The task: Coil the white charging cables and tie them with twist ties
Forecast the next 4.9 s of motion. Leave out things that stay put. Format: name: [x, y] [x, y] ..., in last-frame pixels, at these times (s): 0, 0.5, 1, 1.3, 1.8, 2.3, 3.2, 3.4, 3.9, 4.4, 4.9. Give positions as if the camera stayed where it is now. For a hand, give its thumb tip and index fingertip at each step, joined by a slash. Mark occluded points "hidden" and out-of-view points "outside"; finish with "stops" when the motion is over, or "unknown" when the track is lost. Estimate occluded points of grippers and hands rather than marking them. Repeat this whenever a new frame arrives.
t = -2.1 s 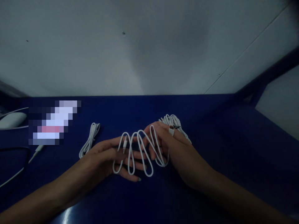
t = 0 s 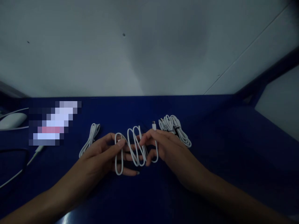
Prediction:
left hand: [130, 140]/[133, 145] [134, 148]/[136, 153] [133, 148]/[139, 149] [132, 146]/[140, 147] [133, 147]/[139, 150] [136, 161]/[139, 147] [134, 142]/[145, 141] [133, 143]/[144, 142] [129, 144]/[139, 141] [128, 144]/[138, 140] [129, 144]/[140, 142]
right hand: [146, 128]/[140, 146] [144, 135]/[137, 156] [146, 140]/[142, 165] [146, 143]/[141, 165] [144, 142]/[141, 164] [144, 134]/[141, 161] [139, 134]/[137, 158] [139, 136]/[136, 159] [138, 137]/[136, 164] [137, 138]/[137, 166] [138, 139]/[138, 169]

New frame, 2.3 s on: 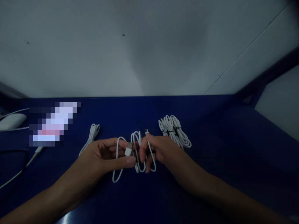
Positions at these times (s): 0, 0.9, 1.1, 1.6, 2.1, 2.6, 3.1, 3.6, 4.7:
left hand: [135, 162]/[139, 148] [133, 143]/[145, 142] [132, 144]/[143, 143] [129, 145]/[139, 142] [128, 145]/[138, 140] [129, 145]/[140, 143] [130, 146]/[140, 148] [129, 145]/[140, 148] [129, 145]/[138, 147]
right hand: [143, 135]/[140, 162] [139, 135]/[137, 159] [139, 137]/[135, 160] [137, 138]/[135, 165] [137, 139]/[136, 167] [137, 140]/[138, 170] [137, 140]/[138, 169] [137, 140]/[137, 169] [137, 142]/[132, 165]

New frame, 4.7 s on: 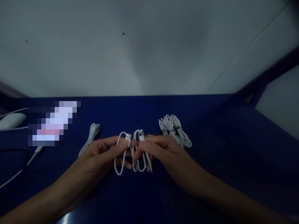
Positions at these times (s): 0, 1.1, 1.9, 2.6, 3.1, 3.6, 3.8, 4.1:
white charging cable: [134, 152] [134, 152] [134, 152] [133, 148] [134, 147] [131, 146] stops
left hand: [129, 145]/[138, 146] [129, 144]/[138, 145] [127, 143]/[138, 144] [125, 139]/[136, 133] [119, 136]/[132, 133] [117, 134]/[128, 132] [115, 135]/[125, 132] [119, 136]/[128, 136]
right hand: [137, 141]/[132, 165] [136, 141]/[131, 166] [136, 141]/[131, 166] [140, 138]/[146, 158] [145, 130]/[152, 151] [144, 129]/[150, 148] [144, 130]/[144, 146] [141, 137]/[142, 151]

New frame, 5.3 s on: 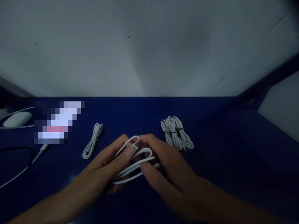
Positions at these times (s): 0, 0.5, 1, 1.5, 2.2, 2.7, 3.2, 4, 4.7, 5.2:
white charging cable: [135, 163] [134, 174] [133, 165] [141, 160] [142, 162] [141, 174] [146, 172] [146, 173] [147, 175] [144, 179]
left hand: [133, 150]/[140, 153] [141, 156]/[144, 165] [135, 146]/[141, 148] [149, 171]/[144, 148] [149, 179]/[144, 170] [142, 156]/[144, 192] [134, 169]/[137, 163] [148, 185]/[153, 196] [150, 165]/[149, 189] [149, 164]/[137, 200]
right hand: [142, 163]/[132, 159] [135, 171]/[133, 162] [132, 168]/[130, 152] [145, 150]/[142, 159] [150, 149]/[147, 161] [149, 158]/[146, 171] [146, 152]/[157, 177] [146, 151]/[158, 178] [149, 149]/[154, 171] [145, 156]/[158, 180]

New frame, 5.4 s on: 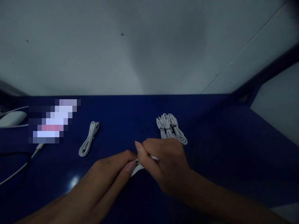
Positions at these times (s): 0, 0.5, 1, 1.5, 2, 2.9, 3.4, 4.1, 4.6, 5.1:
white charging cable: [139, 166] [136, 164] [135, 180] [147, 176] [144, 163] [134, 176] [131, 177] [133, 164] hidden hidden
left hand: [139, 167]/[142, 180] [130, 158]/[135, 166] [138, 172]/[141, 197] [140, 170]/[139, 196] [136, 172]/[146, 170] [134, 166]/[132, 191] [134, 162]/[140, 186] [131, 175]/[135, 156] [135, 166]/[134, 193] [133, 173]/[135, 191]
right hand: [137, 146]/[153, 170] [138, 148]/[140, 162] [138, 153]/[147, 176] [139, 156]/[147, 175] [134, 146]/[145, 168] [135, 149]/[145, 168] [133, 148]/[146, 169] [135, 141]/[143, 163] [133, 147]/[144, 167] [128, 147]/[141, 165]

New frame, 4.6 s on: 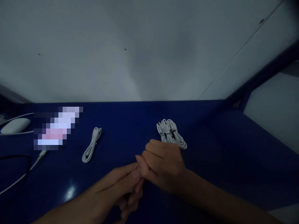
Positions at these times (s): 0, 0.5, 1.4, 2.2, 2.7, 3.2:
white charging cable: hidden hidden [124, 148] [128, 152] [128, 149] [126, 148]
black twist tie: hidden hidden hidden [155, 151] [136, 157] [133, 159]
left hand: [141, 168]/[140, 194] [139, 175]/[141, 193] [126, 147]/[122, 168] [128, 152]/[117, 179] [128, 150]/[119, 176] [125, 149]/[117, 175]
right hand: [138, 150]/[149, 170] [134, 150]/[145, 168] [131, 126]/[131, 118] [162, 152]/[162, 152] [145, 173]/[140, 173] [146, 182]/[136, 176]

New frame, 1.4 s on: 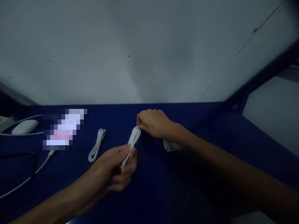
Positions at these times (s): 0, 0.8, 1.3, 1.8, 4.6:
black twist tie: hidden [159, 149] [141, 155] [139, 156] [132, 146]
left hand: [132, 146]/[129, 165] [133, 151]/[125, 175] [133, 149]/[126, 173] [131, 148]/[125, 171] [138, 144]/[137, 149]
right hand: [134, 128]/[135, 120] [165, 150]/[165, 150] [150, 169]/[146, 168] [151, 177]/[143, 170] unknown

